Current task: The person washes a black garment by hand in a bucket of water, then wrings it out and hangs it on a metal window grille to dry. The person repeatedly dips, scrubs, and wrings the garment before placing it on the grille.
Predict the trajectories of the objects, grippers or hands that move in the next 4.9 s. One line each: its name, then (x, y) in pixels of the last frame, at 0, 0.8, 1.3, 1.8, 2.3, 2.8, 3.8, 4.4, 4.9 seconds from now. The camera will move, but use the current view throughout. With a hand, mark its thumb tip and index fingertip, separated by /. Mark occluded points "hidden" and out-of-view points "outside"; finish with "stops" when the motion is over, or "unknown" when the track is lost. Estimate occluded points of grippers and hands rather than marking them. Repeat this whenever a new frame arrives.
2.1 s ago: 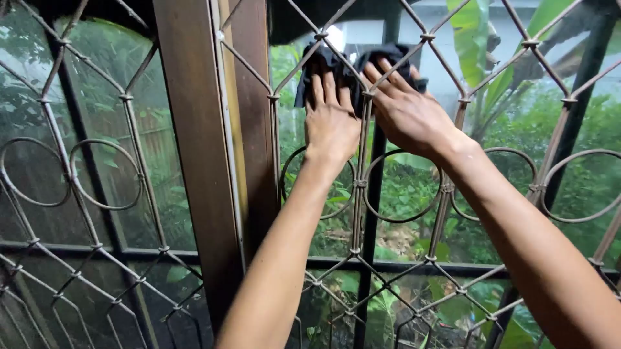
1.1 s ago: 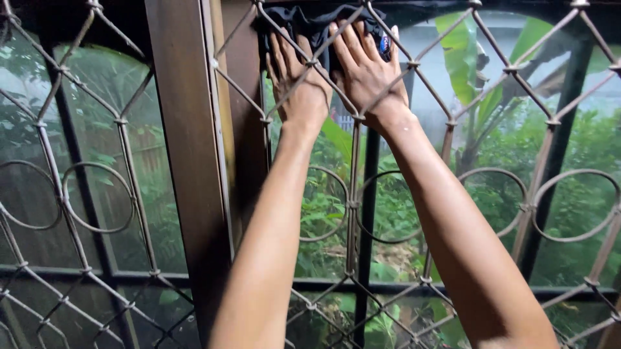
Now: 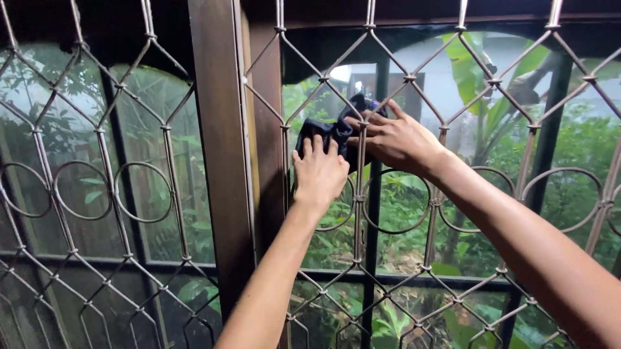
black cloth: (338, 128) (331, 92) (324, 46) (331, 99) (341, 145) (347, 108) (343, 97) (343, 144) (355, 142)
left hand: (340, 160)/(331, 141) (324, 115)/(307, 92) (323, 75)/(304, 49) (333, 128)/(311, 107) (335, 160)/(319, 150) (342, 131)/(332, 106) (336, 119)/(317, 88) (333, 157)/(314, 148) (338, 160)/(337, 140)
right hand: (370, 149)/(353, 143) (347, 120)/(340, 85) (337, 76)/(334, 42) (342, 129)/(340, 96) (360, 168)/(352, 150) (363, 130)/(365, 98) (363, 123)/(363, 92) (360, 165)/(356, 149) (364, 160)/(382, 130)

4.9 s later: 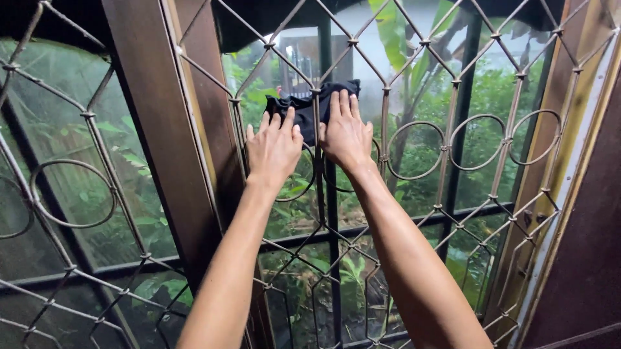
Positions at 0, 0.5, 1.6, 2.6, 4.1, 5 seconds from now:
black cloth: (310, 109) (326, 51) (325, 113) (445, 250) outside outside
left hand: (296, 129)/(291, 109) (309, 74)/(308, 43) (302, 136)/(304, 115) (422, 269)/(421, 255) outside outside
right hand: (321, 126)/(334, 94) (324, 71)/(351, 41) (353, 111)/(360, 101) (469, 252)/(463, 238) outside outside

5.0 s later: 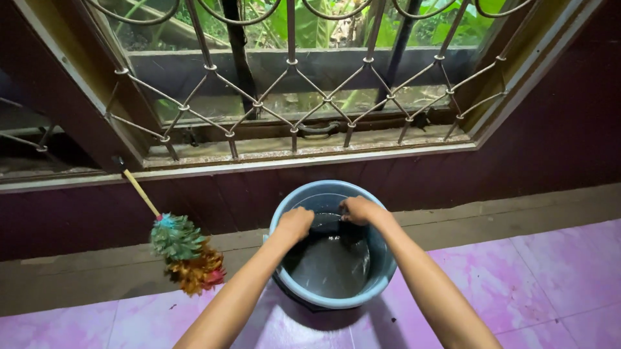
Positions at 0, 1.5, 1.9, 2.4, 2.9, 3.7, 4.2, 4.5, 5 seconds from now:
black cloth: (328, 231) (311, 209) (303, 208) (304, 211) (300, 236) (298, 214) (300, 204) (302, 209) (299, 205)
left hand: (303, 232)/(307, 221) (290, 217)/(294, 198) (291, 213)/(292, 200) (293, 217)/(295, 201) (286, 238)/(289, 231) (294, 230)/(289, 216) (285, 208)/(299, 193) (294, 214)/(296, 200) (291, 211)/(291, 199)
right hand: (340, 217)/(339, 211) (320, 222)/(309, 203) (303, 195)/(308, 202) (305, 202)/(313, 203) (311, 241)/(311, 236) (293, 223)/(302, 215) (299, 217)/(297, 206) (298, 204)/(309, 213) (303, 189)/(309, 207)

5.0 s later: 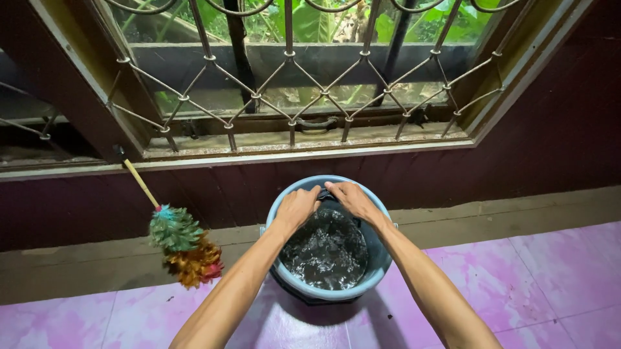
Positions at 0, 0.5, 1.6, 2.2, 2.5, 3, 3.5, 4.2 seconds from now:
black cloth: (324, 198) (327, 227) (331, 218) (326, 206) (326, 199) (326, 194) (320, 193) (323, 199)
left hand: (317, 203)/(316, 193) (308, 231)/(315, 218) (317, 218)/(314, 200) (331, 204)/(325, 183) (325, 194)/(328, 179) (317, 181)/(318, 175) (332, 183)/(318, 169) (321, 185)/(314, 183)
right hand: (328, 183)/(333, 200) (337, 235)/(334, 219) (336, 208)/(336, 203) (336, 188)/(336, 181) (338, 179)/(336, 164) (339, 180)/(342, 180) (339, 173)/(339, 172) (339, 181)/(338, 186)

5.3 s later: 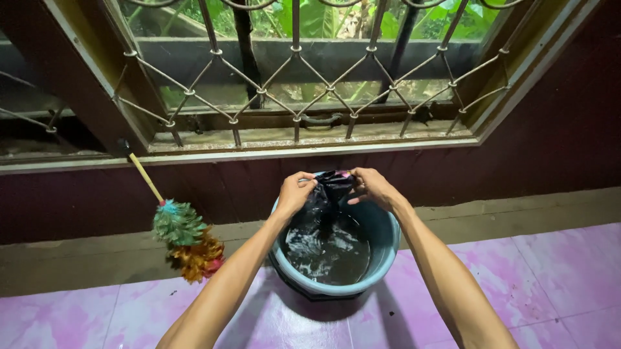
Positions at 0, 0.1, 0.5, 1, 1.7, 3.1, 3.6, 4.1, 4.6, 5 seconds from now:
black cloth: (325, 197) (327, 196) (328, 198) (325, 204) (322, 201) (331, 196) (336, 196) (326, 226) (323, 256) (333, 236)
left hand: (317, 184)/(316, 178) (317, 184)/(316, 179) (308, 186)/(309, 181) (322, 189)/(324, 185) (316, 195)/(315, 183) (291, 170)/(295, 171) (296, 163)/(295, 163) (312, 231)/(309, 225) (310, 243)/(310, 241) (303, 209)/(305, 208)
right hand: (346, 175)/(346, 179) (343, 172)/(348, 181) (366, 181)/(361, 181) (331, 177)/(338, 181) (341, 187)/(340, 190) (383, 157)/(378, 161) (392, 159)/(390, 159) (340, 220)/(340, 210) (342, 241)/(342, 235) (353, 216)/(354, 215)

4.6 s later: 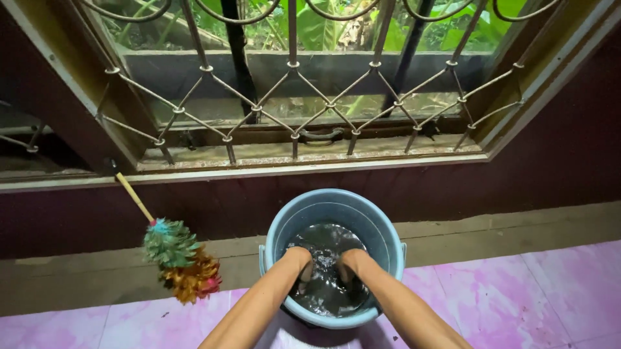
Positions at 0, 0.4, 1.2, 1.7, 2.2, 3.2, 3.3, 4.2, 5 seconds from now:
black cloth: (325, 267) (335, 248) (344, 206) (340, 228) (330, 247) (336, 210) (337, 202) (330, 219) (331, 203)
left hand: (311, 253)/(311, 251) (305, 219)/(307, 219) (313, 179)/(312, 174) (311, 220)/(309, 211) (316, 231)/(314, 227) (300, 216)/(295, 199) (297, 214)/(290, 200) (328, 206)/(317, 190) (330, 195)/(318, 189)
right hand: (344, 251)/(344, 245) (356, 227)/(357, 225) (376, 155)/(374, 150) (349, 201)/(344, 197) (339, 228)/(343, 227) (370, 191)/(372, 185) (371, 186)/(375, 182) (356, 193)/(370, 188) (352, 193)/(348, 188)

